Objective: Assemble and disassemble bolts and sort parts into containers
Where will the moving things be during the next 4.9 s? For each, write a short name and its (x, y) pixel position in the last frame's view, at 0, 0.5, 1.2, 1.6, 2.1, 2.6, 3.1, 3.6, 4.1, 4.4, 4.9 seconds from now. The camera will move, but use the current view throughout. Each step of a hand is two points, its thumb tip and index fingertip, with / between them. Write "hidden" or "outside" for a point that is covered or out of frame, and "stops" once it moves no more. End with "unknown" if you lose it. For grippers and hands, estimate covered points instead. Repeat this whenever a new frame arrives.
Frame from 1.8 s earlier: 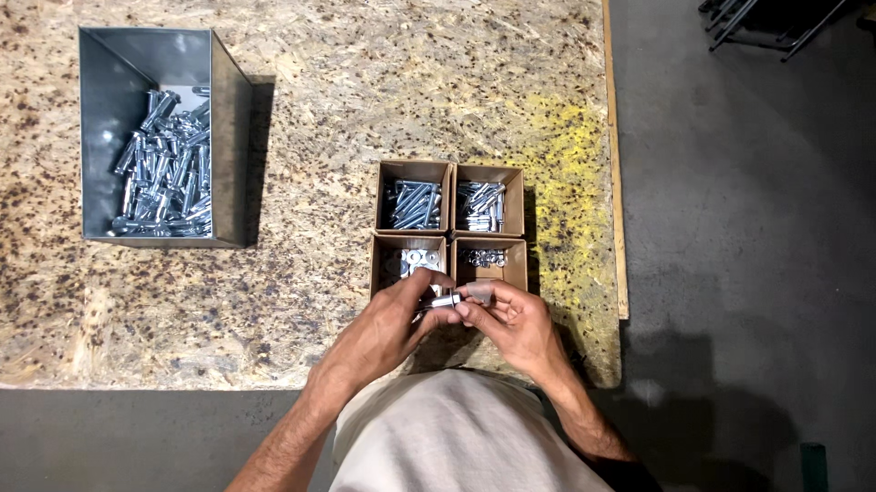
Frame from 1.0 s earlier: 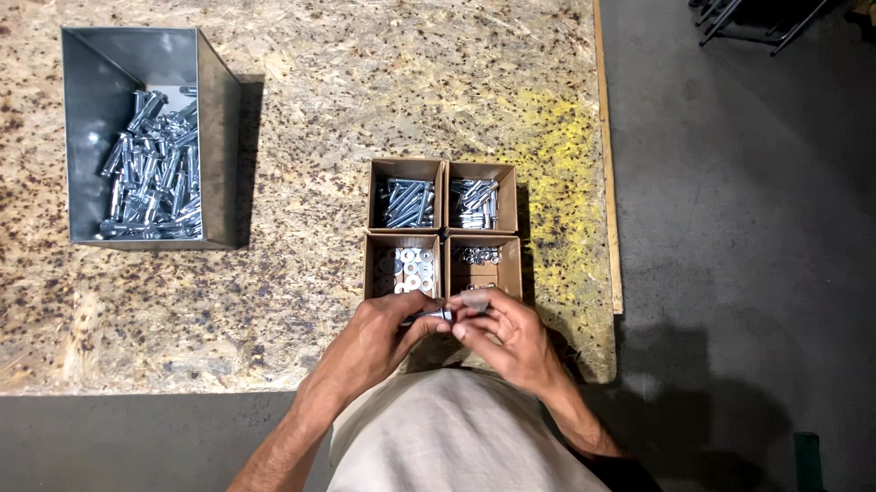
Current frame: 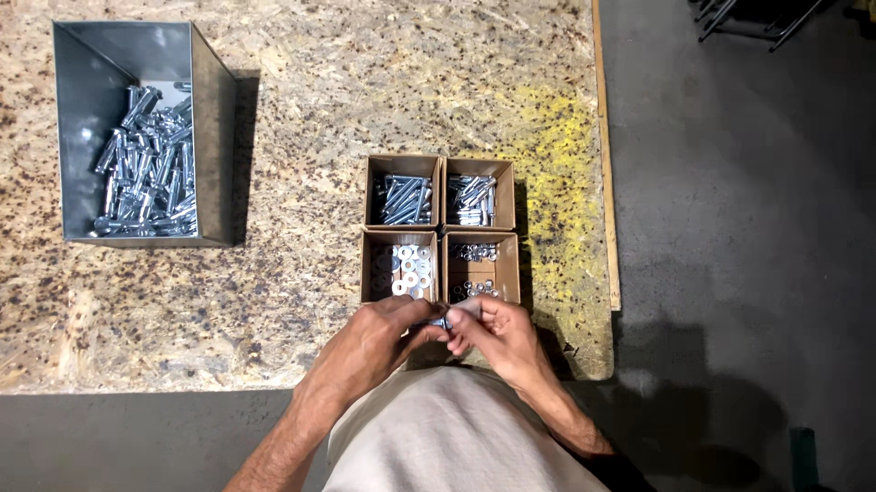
threaded steel bolt: (430, 324) (425, 323) (426, 322) (428, 322) (429, 326) (430, 341) (432, 337) (407, 324) (430, 324) (436, 325) (420, 342)
steel anchor sleeve: (434, 324) (428, 323) (429, 322) (430, 322) (432, 326) (432, 341) (433, 337) (409, 324) (431, 324) (439, 325) (426, 340)
small hex nut: (449, 323) (447, 319) (447, 318) (447, 319) (450, 321) (451, 336) (450, 334) (498, 263) (482, 265) stops
flat steel washer: (445, 324) (441, 320) (441, 320) (442, 320) (444, 323) (447, 339) (447, 338) (425, 322) (446, 321) (455, 318) (459, 275)
left hand: (444, 333)/(437, 324) (438, 336)/(430, 322) (439, 336)/(434, 317) (438, 335)/(433, 319) (440, 342)/(436, 320) (444, 354)/(439, 334) (445, 354)/(438, 331) (424, 339)/(414, 319) (443, 342)/(437, 317) (447, 342)/(457, 300) (436, 352)/(432, 338)
right hand: (454, 315)/(447, 318) (447, 316)/(443, 310) (449, 328)/(447, 314) (450, 317)/(441, 313) (459, 329)/(453, 311) (457, 351)/(457, 339) (454, 350)/(451, 328) (502, 274)/(502, 256) (458, 334)/(452, 301) (454, 339)/(455, 307) (460, 294)/(453, 265)

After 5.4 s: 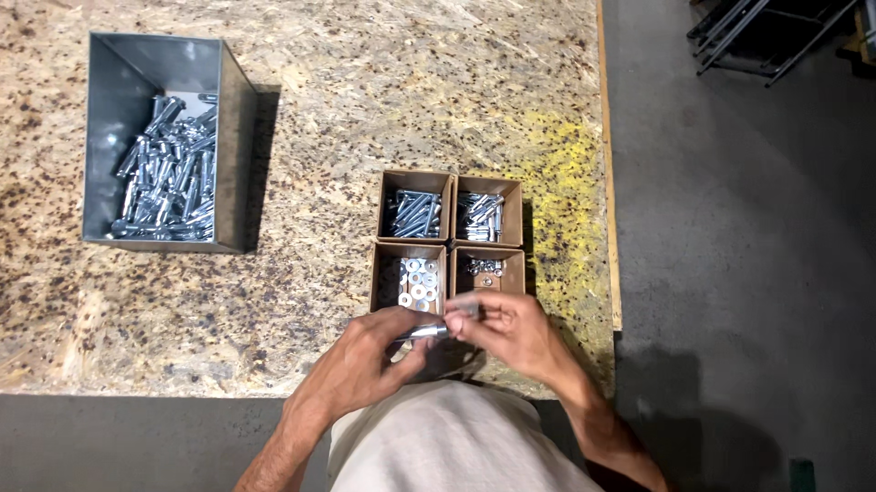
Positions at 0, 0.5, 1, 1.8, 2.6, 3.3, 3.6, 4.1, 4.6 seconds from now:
threaded steel bolt: (423, 332) (444, 329) (437, 321) (398, 220) hidden hidden hidden hidden hidden
steel anchor sleeve: (428, 331) (451, 326) (464, 316) (531, 271) (536, 220) hidden hidden hidden hidden
left hand: (428, 343)/(436, 327) (434, 347)/(463, 312) (433, 334)/(442, 308) (381, 226)/(377, 225) (365, 229)/(361, 211) (352, 225)/(352, 212) (293, 222)/(294, 202) (117, 180)/(110, 170) (170, 172)/(158, 179)
right hand: (457, 330)/(446, 311) (457, 340)/(460, 317) (484, 322)/(483, 305) (566, 276)/(552, 270) (563, 220)/(563, 208) (531, 200)/(533, 183) (574, 206)/(566, 204) (574, 226)/(566, 231) (580, 232)/(573, 235)

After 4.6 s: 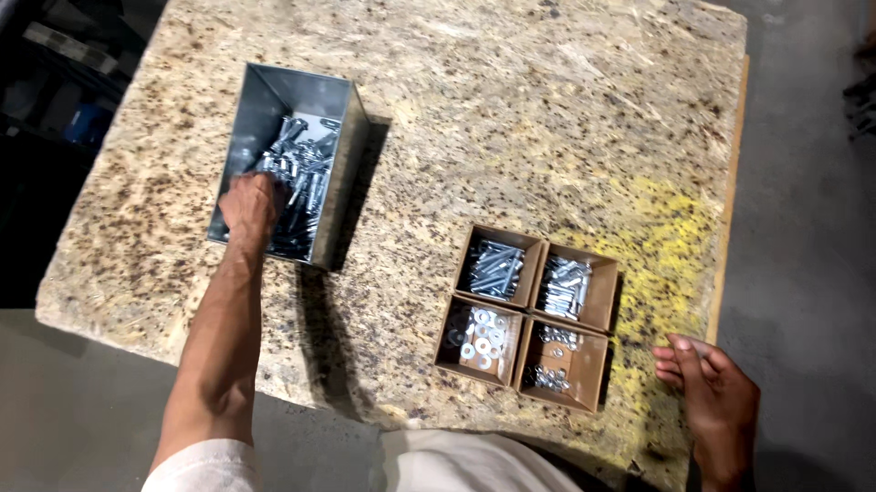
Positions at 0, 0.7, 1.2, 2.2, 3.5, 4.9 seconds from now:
threaded steel bolt: hidden (233, 173) (272, 182) (520, 364) (511, 369) (527, 403)
steel anchor sleeve: hidden hidden (277, 185) (532, 368) (517, 369) (531, 404)
small hex nut: hidden hidden (240, 160) (492, 358) (535, 370) (544, 395)
flat steel washer: hidden hidden (246, 164) (499, 361) (530, 371) (543, 407)
left hand: (284, 185)/(272, 188) (244, 173)/(229, 168) (279, 187)/(248, 166) (529, 391)/(535, 353) (518, 388)/(521, 372) (535, 416)/(546, 401)
right hand: (679, 339)/(669, 336) (677, 347)/(666, 342) (653, 358)/(640, 345) (567, 369)/(566, 348) (552, 380)/(546, 350) (546, 404)/(552, 381)

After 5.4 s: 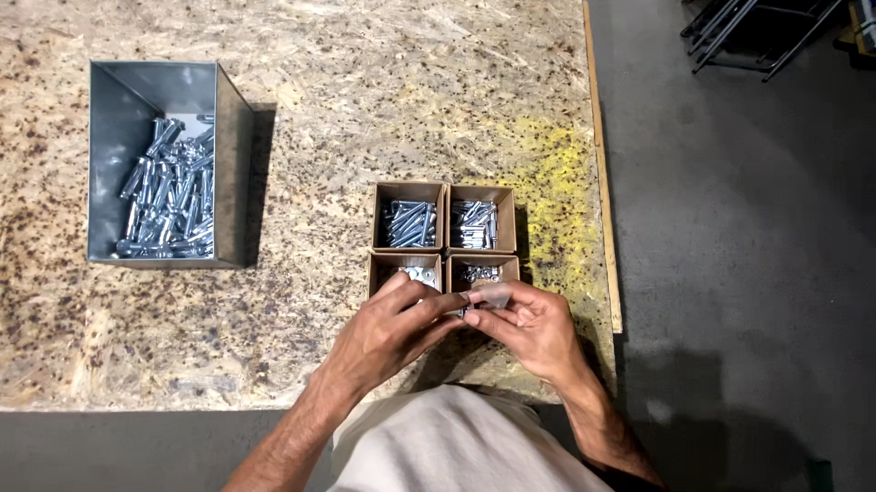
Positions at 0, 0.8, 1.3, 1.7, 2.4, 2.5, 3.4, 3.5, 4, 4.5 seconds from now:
threaded steel bolt: (449, 313) (451, 310) (453, 308) (454, 311) (448, 310) (439, 306) (412, 310) (428, 314) (429, 317) (375, 317)
steel anchor sleeve: (453, 310) (454, 310) (455, 308) (453, 309) (450, 310) (442, 306) (415, 310) (431, 314) (433, 315) (380, 316)
small hex nut: (467, 310) (470, 307) (468, 307) (468, 309) (465, 307) (481, 299) hidden hidden hidden hidden
flat steel washer: (461, 312) (464, 309) (463, 307) (463, 311) (460, 310) (454, 304) (431, 307) (445, 312) (472, 305) (440, 282)
left hand: (457, 321)/(464, 302) (459, 321)/(467, 300) (455, 319)/(462, 302) (458, 320)/(465, 305) (457, 322)/(464, 301) (449, 318)/(453, 298) (422, 324)/(422, 300) (439, 334)/(438, 307) (440, 337)/(440, 314) (389, 328)/(391, 309)
right hand: (474, 319)/(473, 297) (477, 317)/(481, 283) (466, 317)/(468, 292) (472, 315)/(478, 292) (474, 319)/(474, 298) (483, 311)/(485, 292) (526, 305)/(516, 284) (492, 323)/(481, 298) (469, 329)/(463, 299) (437, 302)/(434, 277)

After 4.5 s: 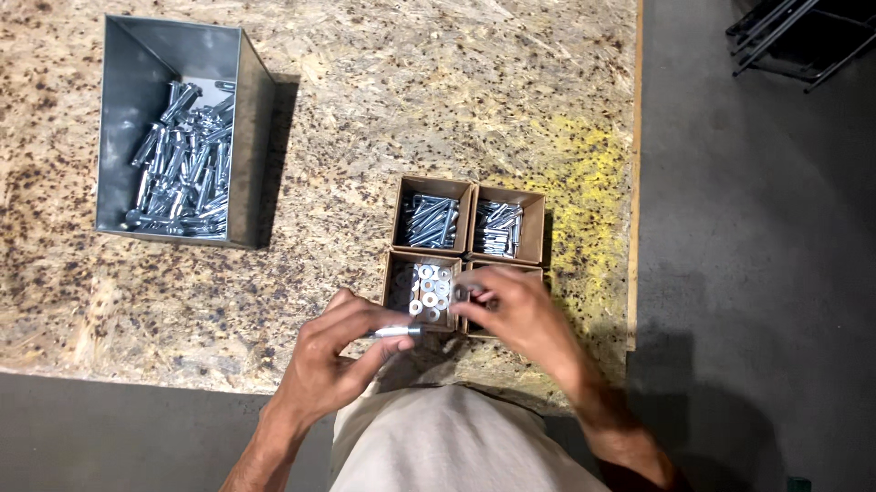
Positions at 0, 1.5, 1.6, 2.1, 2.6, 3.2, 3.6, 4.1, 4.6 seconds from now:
threaded steel bolt: (393, 332) (439, 318) (441, 317) (443, 307) (456, 316) (434, 265) (452, 292) (430, 226) hidden
steel anchor sleeve: (398, 331) (541, 306) (518, 308) (509, 303) (510, 318) (546, 315) (529, 298) (533, 305) (550, 252)
left hand: (407, 346)/(409, 324) (398, 316)/(401, 301) (400, 314)/(403, 299) (402, 312)/(402, 295) (416, 321)/(420, 302) (403, 292)/(406, 269) (417, 309)/(422, 286) (410, 231)/(414, 217) (415, 288)/(426, 276)
right hand: (455, 314)/(453, 286) (571, 300)/(560, 280) (549, 306)/(543, 288) (538, 299)/(529, 286) (495, 328)/(487, 299) (551, 304)/(543, 268) (546, 294)/(550, 270) (548, 300)/(553, 277) (580, 261)/(584, 243)

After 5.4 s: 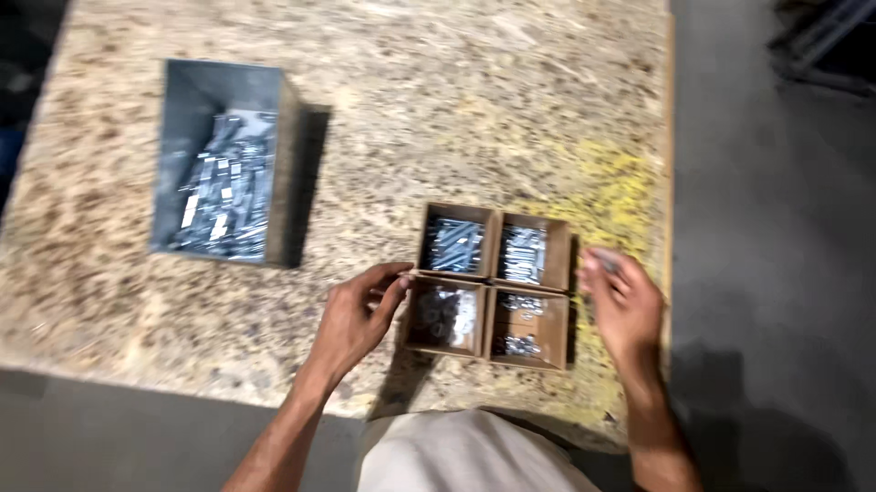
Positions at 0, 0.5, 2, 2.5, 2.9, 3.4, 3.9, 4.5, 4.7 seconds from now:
anchor bolt with sleeve, washer and nut: hidden hidden (437, 321) (448, 316) (464, 346) (477, 349) (480, 345) (482, 352) (478, 356)
left hand: (405, 280)/(413, 265) (219, 193)/(214, 171) (445, 326)/(451, 307) (447, 310)/(448, 296) (487, 361)/(465, 335) (488, 364)/(492, 343) (482, 365)/(487, 350) (485, 369)/(494, 354) (489, 376)/(490, 356)
right hand: (590, 265)/(592, 247) (581, 289)/(578, 274) (514, 346)/(507, 327) (488, 360)/(489, 330) (507, 345)/(500, 334) (494, 346)/(491, 331) (492, 362)/(492, 334) (497, 346)/(488, 340) (496, 359)/(493, 340)

